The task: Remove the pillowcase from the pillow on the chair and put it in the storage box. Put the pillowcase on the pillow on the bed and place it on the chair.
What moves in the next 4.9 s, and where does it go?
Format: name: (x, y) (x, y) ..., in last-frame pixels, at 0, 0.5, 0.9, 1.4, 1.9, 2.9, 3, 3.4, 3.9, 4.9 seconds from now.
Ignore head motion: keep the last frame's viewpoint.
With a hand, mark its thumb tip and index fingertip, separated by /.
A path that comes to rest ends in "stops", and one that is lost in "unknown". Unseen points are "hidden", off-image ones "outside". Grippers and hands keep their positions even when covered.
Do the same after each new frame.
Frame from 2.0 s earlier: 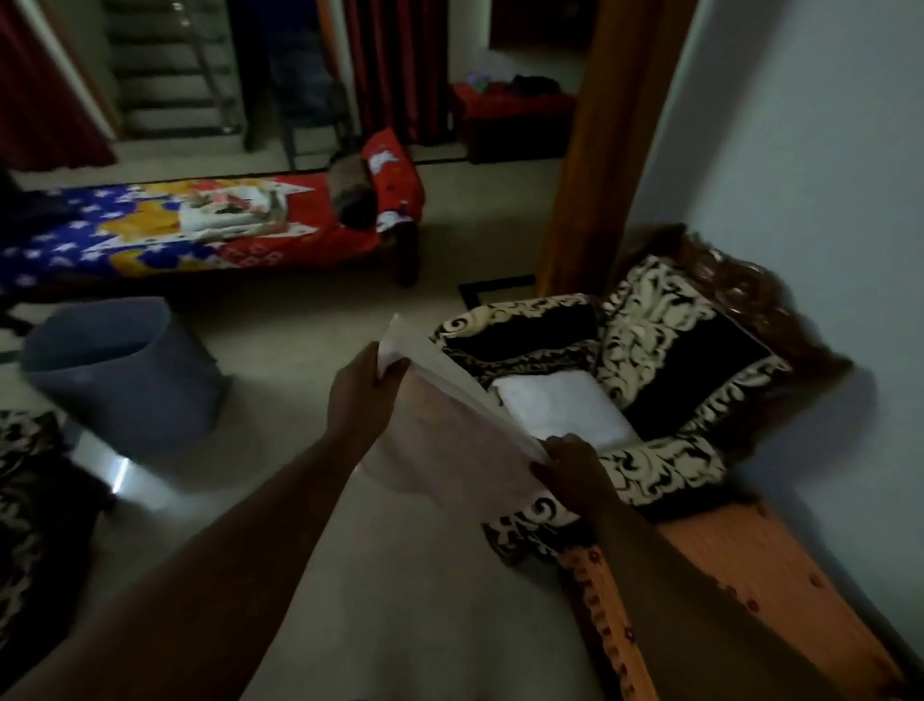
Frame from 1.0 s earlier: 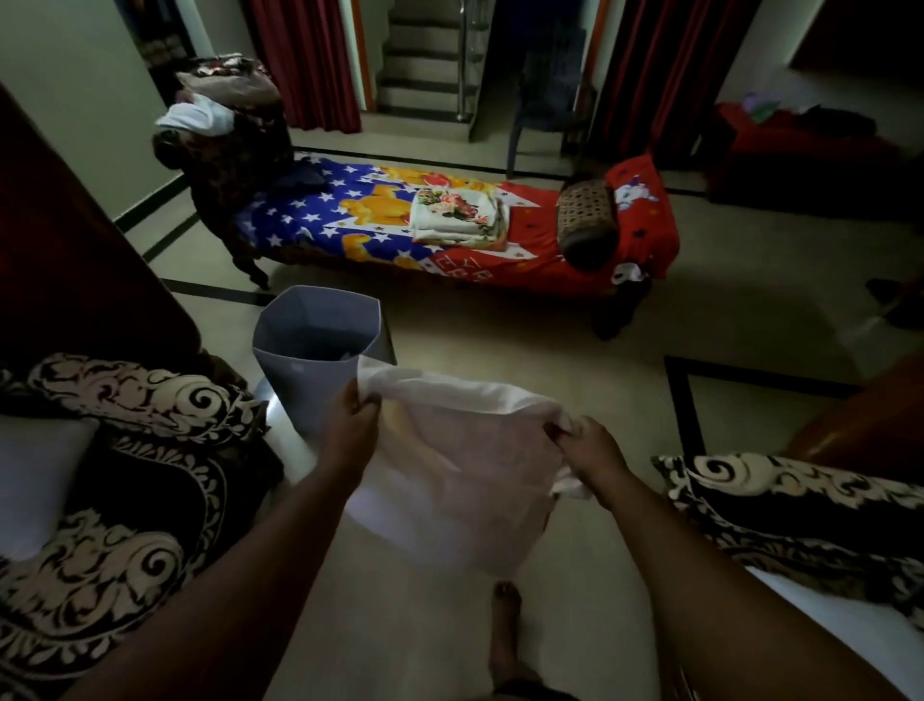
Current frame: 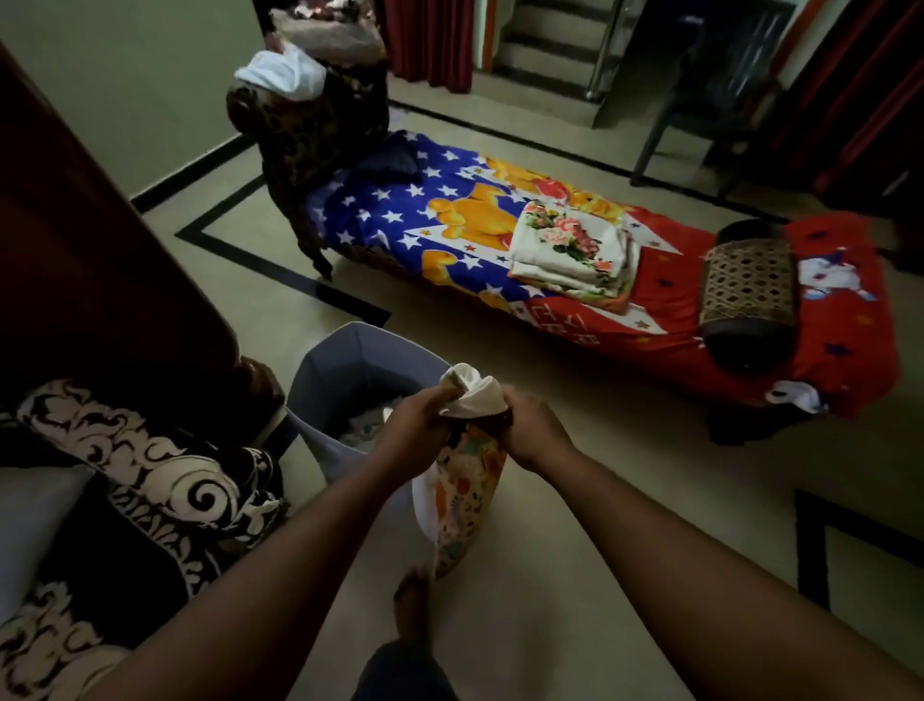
orange patterned pillowcase with white back: (465, 465) (402, 391) (401, 431) (401, 431) hidden hidden hidden hidden hidden hidden
white pillowcase with pink rose print: (569, 243) (569, 243) (569, 243) (569, 243) (569, 243) (569, 243) (569, 243) (568, 239) (605, 188) (742, 176)
left hand: (453, 415)/(464, 395) (354, 342)/(360, 324) (371, 328)/(362, 323) (497, 247)/(480, 243) (571, 199)/(556, 200) (582, 231)/(568, 232) (583, 240)/(570, 240) (591, 253)/(579, 239) (615, 167)/(613, 163) (757, 153)/(794, 124)
right hand: (471, 411)/(477, 393) (387, 329)/(386, 324) (398, 320)/(409, 318) (542, 246)/(546, 250) (610, 213)/(611, 218) (615, 237)/(624, 249) (609, 239)/(622, 256) (601, 248)/(606, 259) (632, 171)/(632, 172) (800, 153)/(806, 144)

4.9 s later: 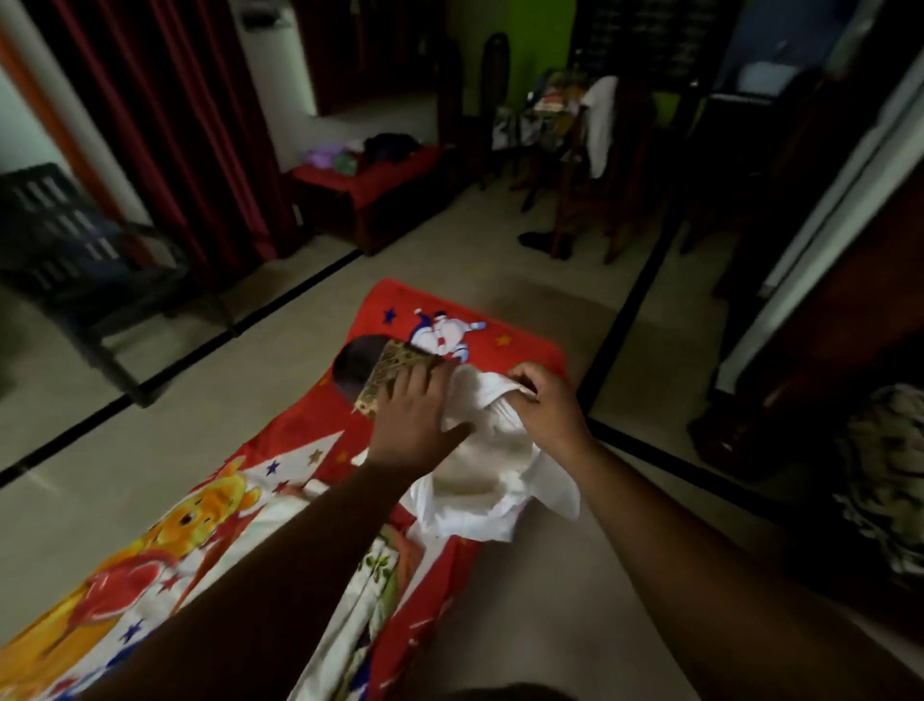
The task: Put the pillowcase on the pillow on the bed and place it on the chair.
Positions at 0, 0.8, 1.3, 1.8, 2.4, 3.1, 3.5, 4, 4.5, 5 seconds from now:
white pillowcase with pink rose print: (484, 455) outside outside outside outside outside outside outside outside outside
left hand: (469, 429)/(446, 371) (836, 427)/(820, 416) outside outside outside outside outside outside outside outside
right hand: (507, 394)/(506, 388) outside outside outside outside outside outside outside outside outside

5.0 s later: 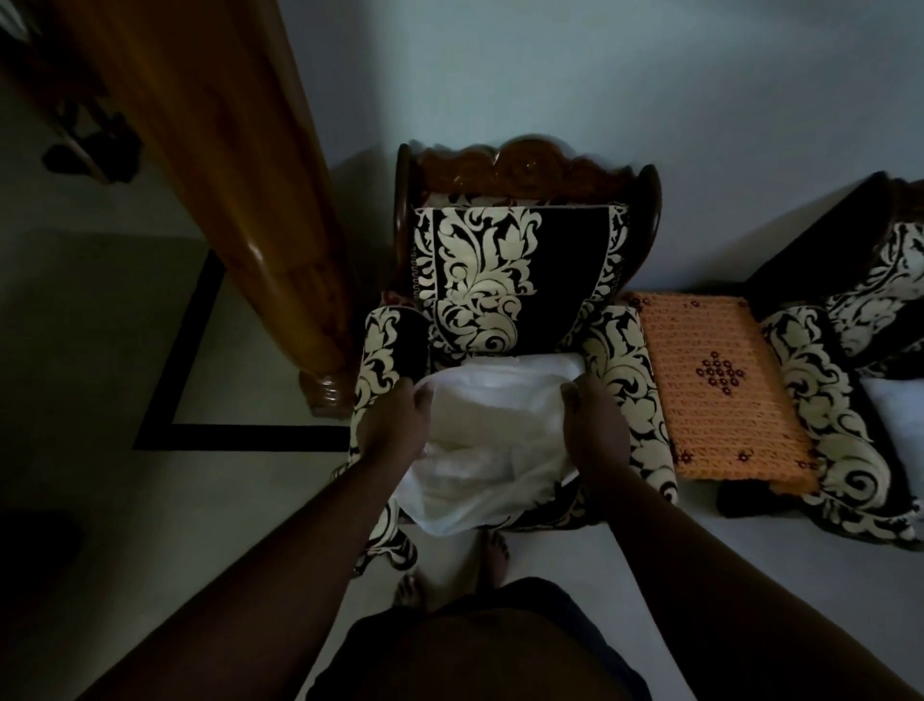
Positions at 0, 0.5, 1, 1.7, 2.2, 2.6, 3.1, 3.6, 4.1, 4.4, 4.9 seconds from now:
white pillowcase with pink rose print: (488, 448) (492, 456) (494, 428) (481, 427) (485, 432) (475, 427) (458, 400) (486, 407) (565, 429) (579, 428) (579, 337)
white square pillow: (523, 373) (523, 373) (523, 373) (527, 402) (527, 379) (556, 363) (594, 384) (652, 416) (682, 434) (665, 444) (635, 453)
left hand: (426, 384)/(411, 399) (448, 386)/(443, 402) (466, 384)/(458, 399) (463, 391)/(460, 412) (455, 379)/(447, 393) (435, 369)/(432, 385) (422, 343)/(423, 352) (474, 321)/(468, 330) (611, 336)/(602, 356) (644, 340)/(630, 370) (693, 361)/(673, 356)
right hand: (568, 387)/(569, 398) (553, 424)/(558, 431) (561, 408)/(582, 405) (536, 380)/(571, 394) (540, 373)/(558, 352) (577, 379)/(598, 333) unknown

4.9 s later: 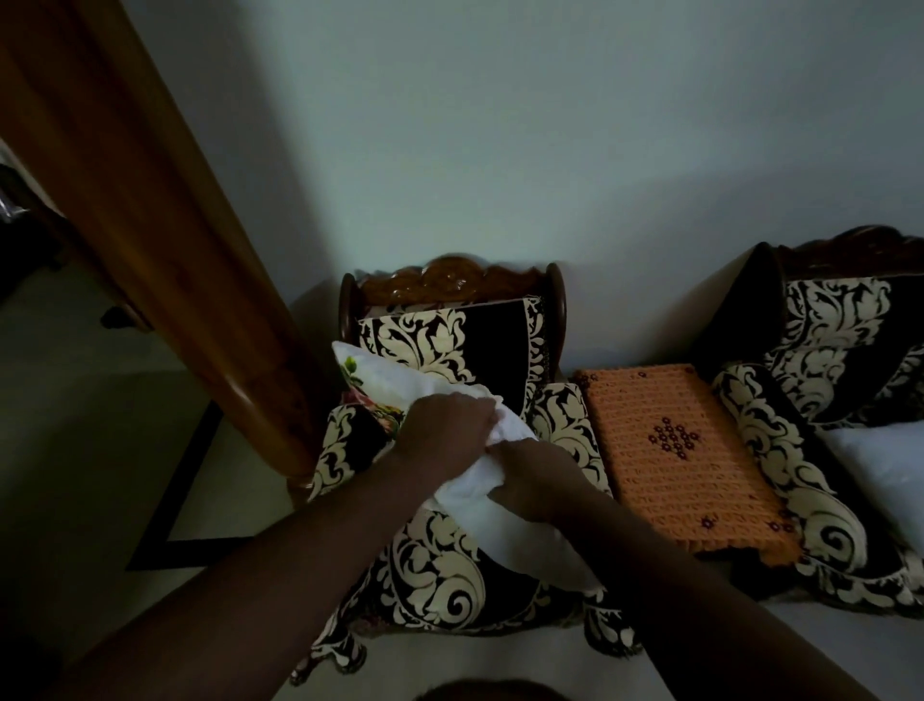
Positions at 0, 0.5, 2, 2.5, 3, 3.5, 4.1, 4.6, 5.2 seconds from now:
white pillowcase with pink rose print: (401, 397) (382, 446) (423, 370) (462, 432) (427, 402) (464, 361) (397, 362) (438, 354) (479, 301)
white square pillow: (508, 506) (483, 515) (508, 464) (539, 460) (501, 520) (492, 487) (465, 473) (462, 486) (468, 425)
left hand: (495, 408)/(491, 407) (470, 389)/(450, 410) (469, 372)/(460, 359) (489, 432)/(466, 445) (539, 452)/(525, 458) (483, 406)/(478, 404) (438, 368)/(439, 373) (494, 414)/(495, 419) (499, 458)/(440, 358)
right hand: (486, 479)/(486, 439) (469, 496)/(455, 425) (484, 431)/(504, 382) (509, 471)/(538, 401) (505, 484)/(513, 465) (502, 403)/(502, 418) (470, 439)/(504, 389) (480, 424)/(487, 440) (509, 341)/(507, 330)

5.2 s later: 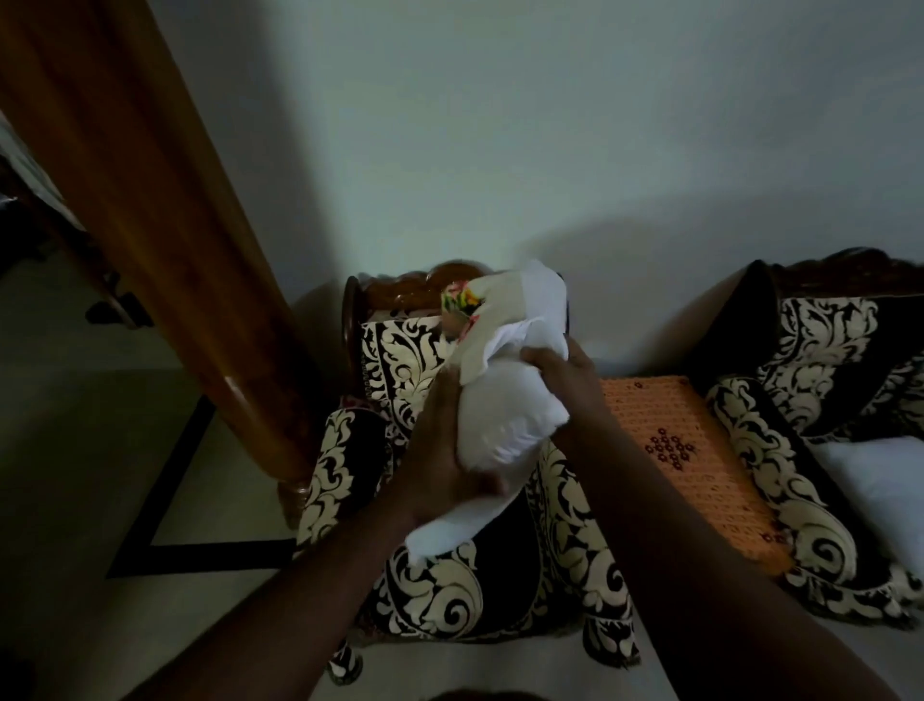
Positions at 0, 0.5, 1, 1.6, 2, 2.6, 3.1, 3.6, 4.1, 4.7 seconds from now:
white pillowcase with pink rose print: (502, 311) (528, 431) (557, 435) (550, 497) (535, 508) (527, 425) (483, 406) (559, 469) (487, 447) (482, 395)
white square pillow: (491, 434) (464, 458) (477, 479) (453, 497) (452, 494) (446, 465) (392, 424) (436, 475) (403, 389) (414, 401)
left hand: (521, 467)/(460, 366) (443, 426)/(425, 412) (449, 449)/(438, 421) (429, 451)/(407, 416) (489, 485)/(434, 443) (455, 447)/(430, 409) (369, 379)/(338, 385) (437, 449)/(414, 452) (409, 407)/(379, 380) (431, 426)/(402, 399)
right hand: (530, 350)/(529, 340) (548, 429)/(544, 424) (567, 456)/(561, 466) (547, 448)/(557, 442) (520, 416)/(518, 419) (524, 425)/(535, 423) (451, 478)/(469, 500) (487, 429)/(492, 455) (478, 513)/(476, 520) (476, 420)/(484, 434)

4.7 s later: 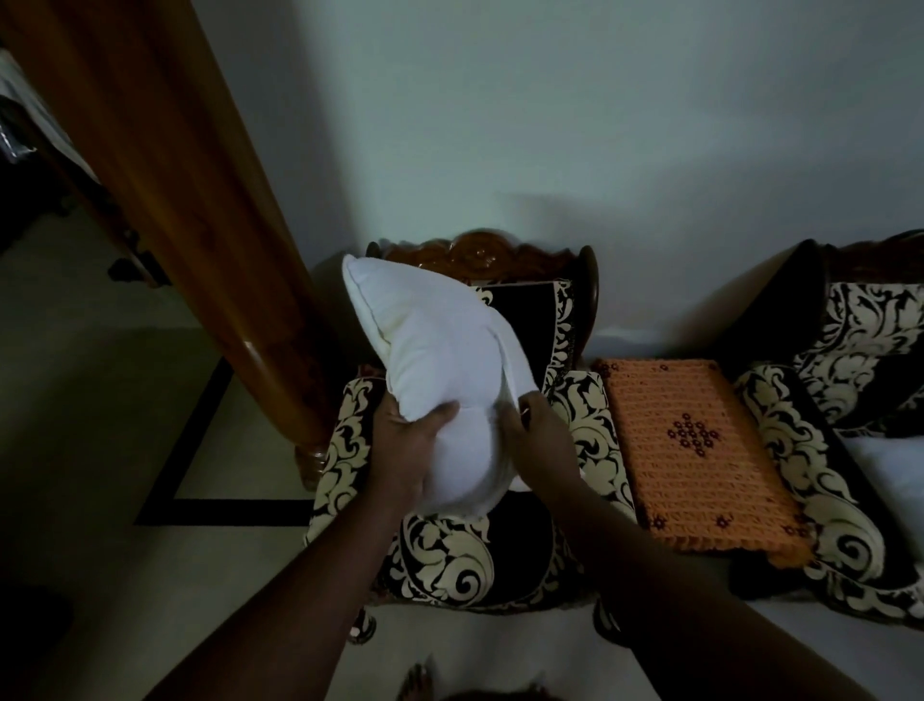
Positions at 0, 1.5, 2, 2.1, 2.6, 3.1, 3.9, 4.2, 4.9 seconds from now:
white pillowcase with pink rose print: (511, 376) (539, 471) (508, 401) (492, 398) (536, 388) (490, 414) (501, 443) (543, 442) (525, 488)
white square pillow: (440, 379) (453, 528) (434, 446) (434, 442) (435, 417) (403, 388) (428, 407) (445, 444) (448, 483)
left hand: (457, 406)/(428, 376) (451, 469)/(438, 461) (440, 394)/(397, 378) unknown
right hand: (504, 402)/(511, 417) (474, 393)/(476, 399) (479, 434)/(492, 460) (465, 431)/(475, 455) (486, 394)/(492, 419) (484, 447)/(480, 474) (475, 379)/(487, 391) (508, 398)/(509, 415) (483, 405)/(500, 425)

